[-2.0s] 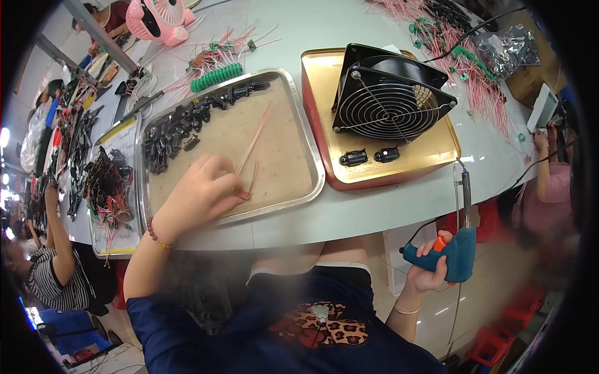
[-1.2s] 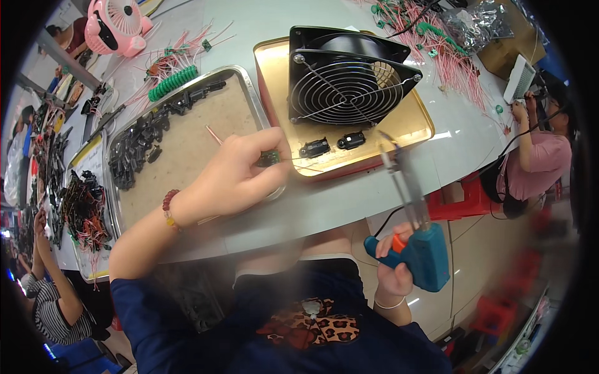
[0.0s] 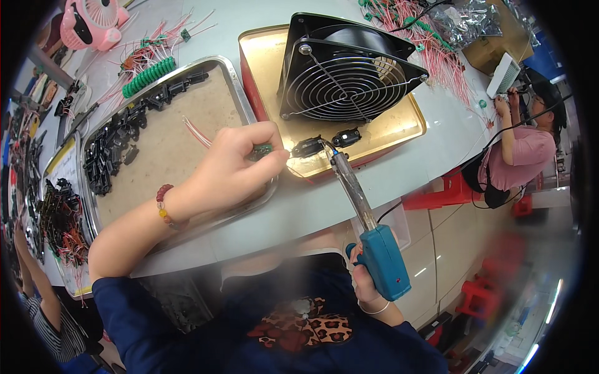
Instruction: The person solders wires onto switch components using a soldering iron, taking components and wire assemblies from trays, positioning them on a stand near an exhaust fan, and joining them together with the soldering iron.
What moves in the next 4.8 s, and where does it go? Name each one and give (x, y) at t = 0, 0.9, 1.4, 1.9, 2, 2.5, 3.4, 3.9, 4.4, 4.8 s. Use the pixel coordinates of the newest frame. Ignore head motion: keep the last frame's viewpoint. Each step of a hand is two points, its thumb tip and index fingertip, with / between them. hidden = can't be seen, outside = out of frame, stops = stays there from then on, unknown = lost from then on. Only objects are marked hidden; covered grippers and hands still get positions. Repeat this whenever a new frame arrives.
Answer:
teal soldering gun: (379, 246) (374, 243) (382, 247) (380, 251) (384, 256) (369, 255) (370, 254) (375, 256) (381, 256) (382, 256)
small green circuit board with wires: (262, 150) (260, 147) (260, 148) (261, 137) stops
left hand: (281, 155)/(270, 160) (280, 152)/(271, 157) (280, 155)/(270, 159) (281, 143)/(278, 145) (278, 148)/(275, 151) (284, 146)/(279, 148) (285, 148)/(280, 150) (284, 147)/(279, 149) (284, 147)/(279, 149) (285, 145)/(280, 138)
right hand: (347, 269)/(353, 243) (342, 266)/(347, 245) (352, 265)/(352, 255) (355, 271)/(355, 251) (354, 273)/(354, 253) (338, 272)/(350, 247) (335, 272)/(348, 249) (339, 275)/(345, 253) (346, 272)/(346, 260) (349, 272)/(348, 259)

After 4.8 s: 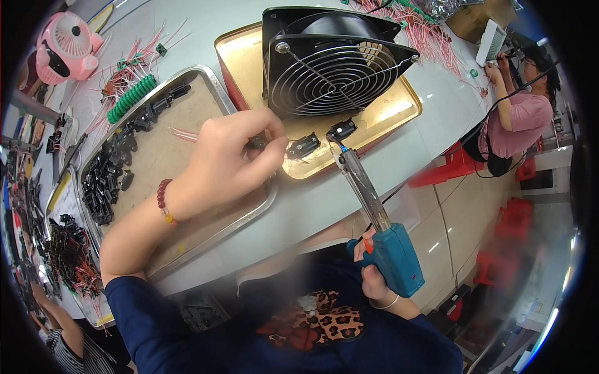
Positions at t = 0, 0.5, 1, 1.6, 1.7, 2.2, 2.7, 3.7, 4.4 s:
teal soldering gun: (393, 243) (396, 241) (396, 241) (389, 242) (390, 242) (389, 242) (389, 240) (399, 241) (390, 230)
small green circuit board with wires: (256, 146) (226, 137) (197, 128) (193, 131) (192, 132) (189, 135) (189, 135) (189, 134) (247, 151)
left hand: (279, 147)/(274, 140) (256, 164)/(268, 150) (273, 152)/(267, 144) (268, 160)/(266, 152) (268, 158)/(267, 151) (270, 159)/(270, 150) (273, 160)/(271, 149) (275, 159)/(274, 151) (259, 177)/(239, 157)
right hand: (362, 263)/(360, 250) (364, 262)/(362, 250) (365, 261)/(363, 250) (361, 262)/(366, 237) (362, 263)/(367, 237) (362, 264)/(367, 238) (361, 262)/(366, 237) (368, 263)/(366, 252) (372, 253)/(366, 244)

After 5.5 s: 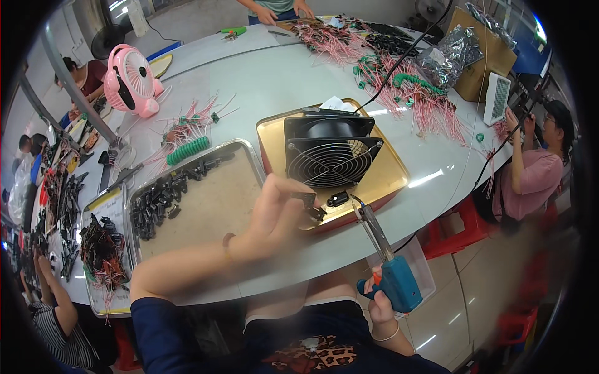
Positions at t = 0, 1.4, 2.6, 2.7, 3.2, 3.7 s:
teal soldering gun: (396, 273) (418, 262) (428, 274) (426, 272) (418, 285) (416, 295)
left hand: (300, 200)/(299, 193) (89, 294)/(105, 256) outside/(495, 335) outside/(497, 338) unknown
right hand: (373, 293)/(378, 266) (394, 281)/(396, 251) (403, 288)/(408, 259) (401, 288)/(405, 258) (395, 297)/(404, 270) (395, 307)/(398, 281)

